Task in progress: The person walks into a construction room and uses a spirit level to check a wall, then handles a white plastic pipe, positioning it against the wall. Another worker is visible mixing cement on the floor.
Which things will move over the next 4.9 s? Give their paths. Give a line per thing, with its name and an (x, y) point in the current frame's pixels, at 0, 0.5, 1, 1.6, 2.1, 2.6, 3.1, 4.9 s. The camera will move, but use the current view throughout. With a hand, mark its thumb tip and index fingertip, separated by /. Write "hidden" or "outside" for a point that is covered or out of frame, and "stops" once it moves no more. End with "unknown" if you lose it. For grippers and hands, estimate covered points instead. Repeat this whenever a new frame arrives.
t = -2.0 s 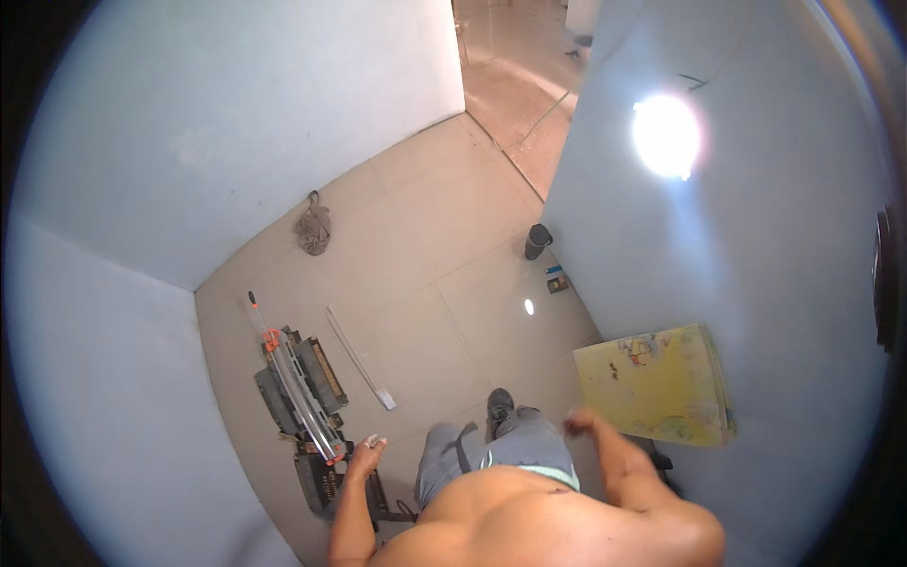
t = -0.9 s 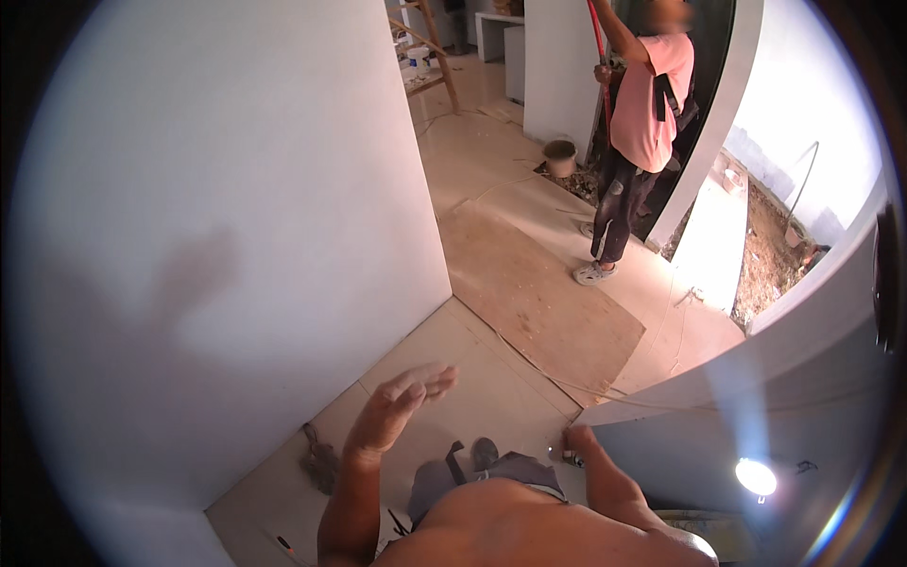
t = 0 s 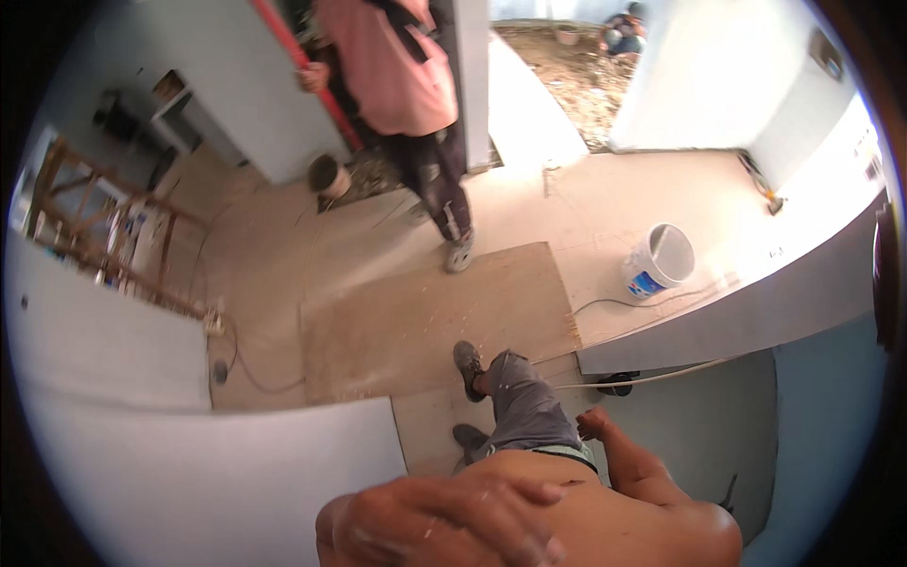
left hand: outside (594, 49)/(596, 74) (515, 195)/(501, 196) (578, 102)/(570, 101) (580, 89)/(568, 92) (585, 73)/(575, 77) (583, 30)/(575, 32) (534, 8)/(530, 12)
right hand: (575, 420)/(574, 422) (571, 333)/(574, 332) (601, 300)/(605, 300) (621, 220)/(620, 222) (646, 137)/(644, 144) (641, 132)/(640, 140) (618, 96)/(617, 102) (575, 20)/(576, 23)

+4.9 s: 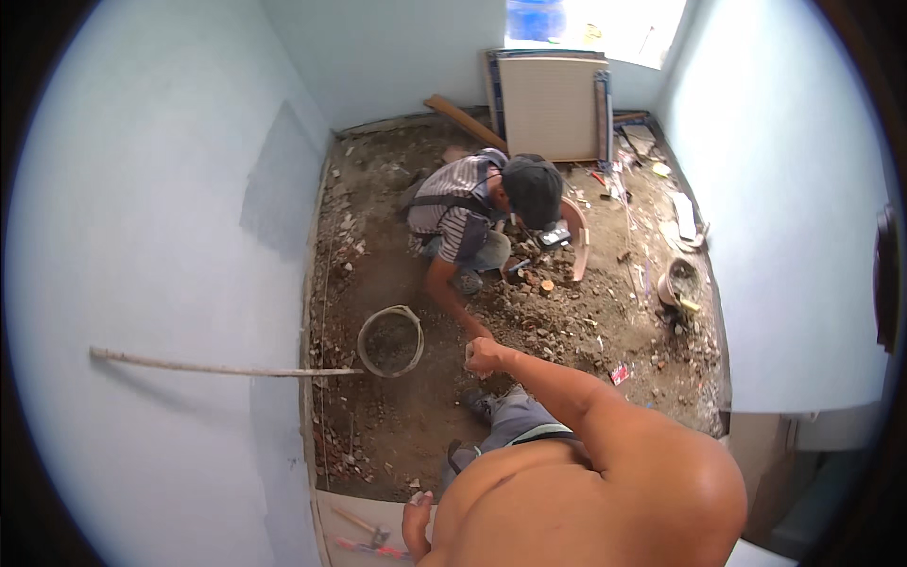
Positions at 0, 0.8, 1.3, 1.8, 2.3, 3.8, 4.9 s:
left hand: (425, 493)/(419, 493) (470, 442)/(458, 425) (563, 387)/(545, 371) (601, 331)/(580, 327) (639, 250)/(630, 249) (631, 200)/(629, 202) (693, 335)/(690, 336)
right hand: (474, 372)/(479, 369) (545, 517)/(541, 513) (646, 439)/(641, 443) (655, 405)/(654, 411) (718, 295)/(717, 295) (705, 310)/(700, 315) (578, 377)/(577, 370)

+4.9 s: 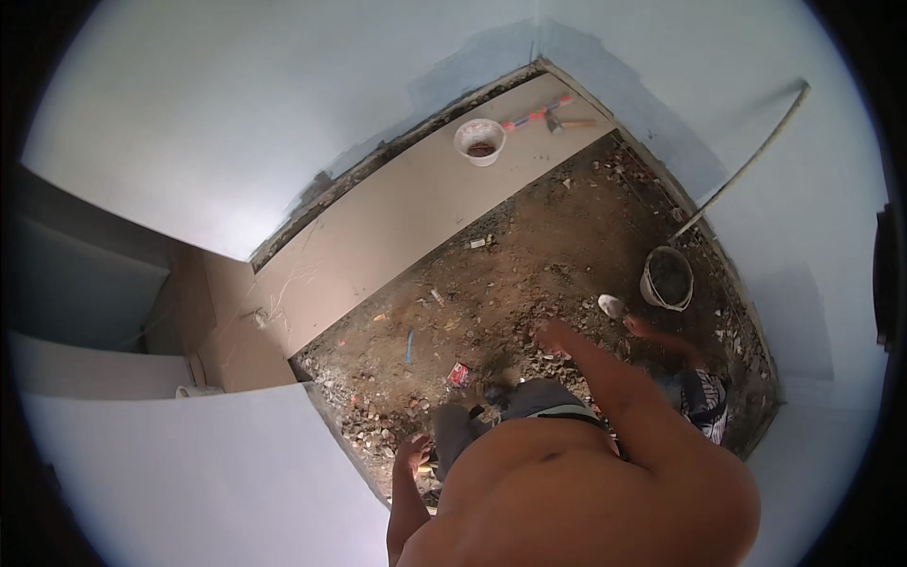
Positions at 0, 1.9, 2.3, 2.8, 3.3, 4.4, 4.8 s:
red spirit level: (536, 115) (536, 122) (539, 99) (446, 303) (449, 422) (489, 542) outside
red pencil: hidden (484, 148) (483, 185) (480, 301) (429, 401) (409, 490) hidden
left hand: (429, 437)/(425, 436) (476, 151)/(475, 151) (497, 171)/(488, 174) (493, 283)/(500, 281) (452, 375)/(443, 378) (466, 542)/(469, 541) outside
right hand: (539, 340)/(545, 345) (530, 116)/(534, 119) (561, 117)/(559, 116) (513, 232)/(480, 243) (416, 378)/(418, 379) (411, 492)/(406, 485) (383, 482)/(380, 474)

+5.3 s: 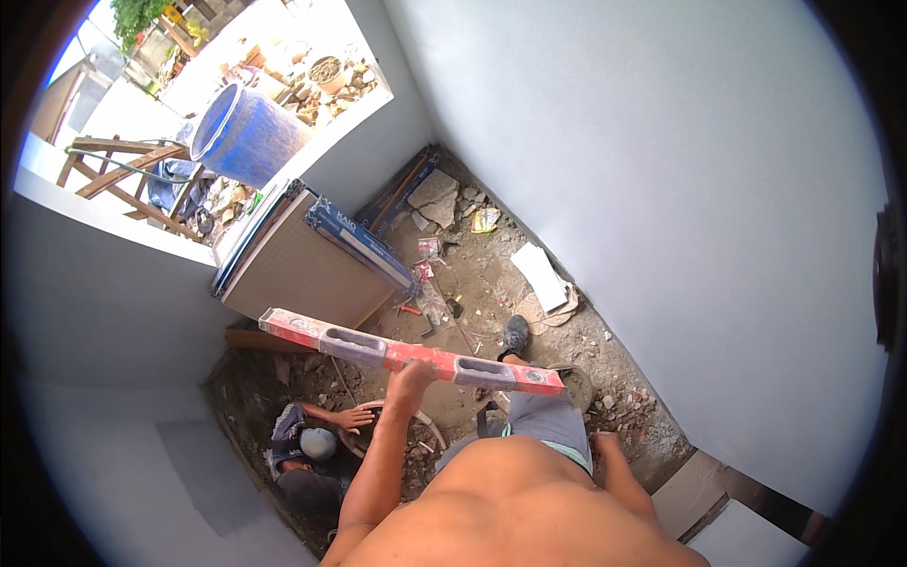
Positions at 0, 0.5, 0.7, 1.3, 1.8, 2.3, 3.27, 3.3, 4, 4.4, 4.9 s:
red spirit level: (411, 357) (367, 213) (345, 164) (312, 78) (312, 51) (307, 42) (305, 14) (306, 13) (310, 15) (310, 13) (307, 7)
red pencil: hidden hidden hidden (440, 75) (431, 48) (420, 23) (437, 57) (440, 59) stops
left hand: (423, 361)/(424, 351) (372, 208)/(375, 204) (344, 159)/(348, 155) (310, 79)/(319, 74) (312, 54)/(319, 50) (306, 56)/(309, 53) (311, 13)/(319, 3) (311, 12)/(320, 3) (317, 10)/(325, 1) (321, 8)/outside (319, 1)/outside
right hand: (590, 436)/(589, 440) (580, 226)/(580, 230) (534, 172)/(542, 164) (430, 51)/(437, 57) (419, 30)/(429, 35) (406, 25)/(417, 19) (426, 56)/(430, 54) (428, 59)/(431, 57) (428, 64)/(427, 70) (432, 53)/(433, 61) (435, 50)/(437, 59)

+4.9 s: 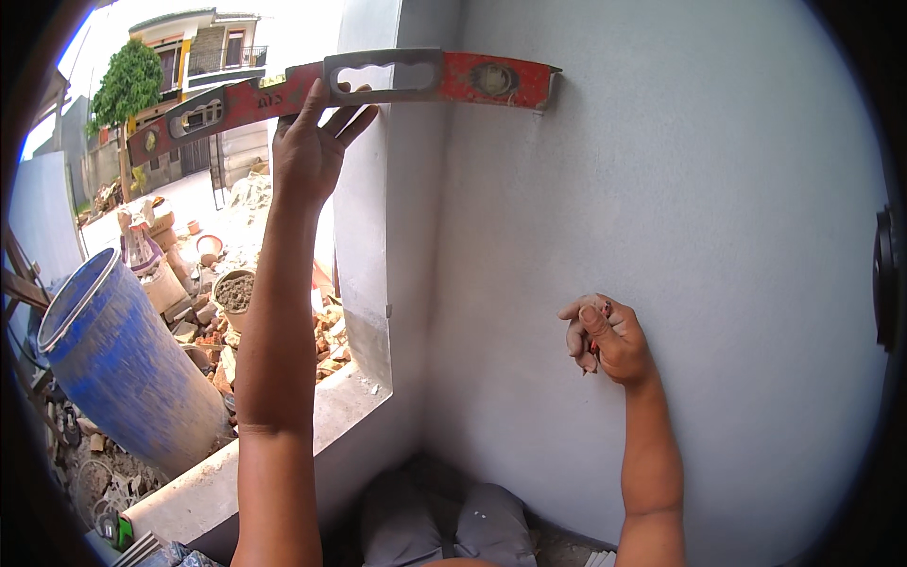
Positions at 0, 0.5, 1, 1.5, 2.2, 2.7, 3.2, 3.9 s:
red spirit level: (279, 92) (278, 100) (278, 97) (277, 98) (271, 94) (274, 95) (271, 96) (255, 102)
red pencil: (595, 337) (644, 179) (563, 67) (551, 66) (540, 70) (532, 64) (540, 61) (590, 81)
left hand: (315, 84)/(337, 82) (315, 90)/(336, 80) (312, 93)/(335, 92) (312, 94)/(330, 88) (305, 93)/(322, 87) (310, 98)/(323, 90) (308, 99)/(319, 88) (290, 101)/(311, 85)
right hand: (590, 304)/(566, 325) (615, 127)/(600, 143) (547, 82)/(546, 81) (549, 85)/(548, 85) (533, 85)/(537, 88) (536, 82)/(535, 84) (538, 71)/(543, 87) (560, 50)/(558, 74)

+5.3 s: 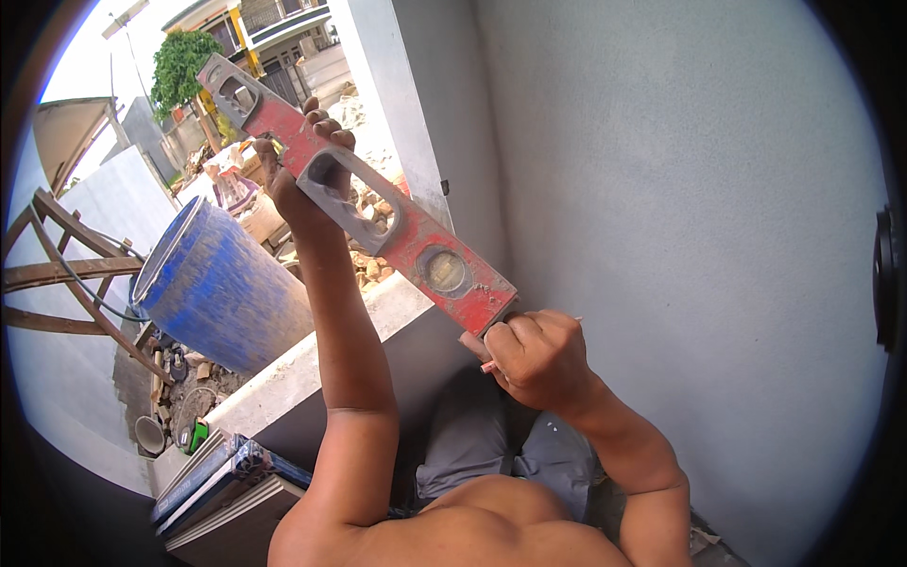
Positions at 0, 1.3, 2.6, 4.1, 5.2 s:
red spirit level: (293, 137) (388, 198) (266, 59) (288, 22) (281, 23)
red pencil: (530, 344) hidden outside outside outside
left hand: (255, 144)/(311, 102) (321, 211)/(410, 163) (267, 60)/(294, 43) outside outside
right hand: (472, 344)/(515, 353) (501, 357)/(512, 348) outside outside outside

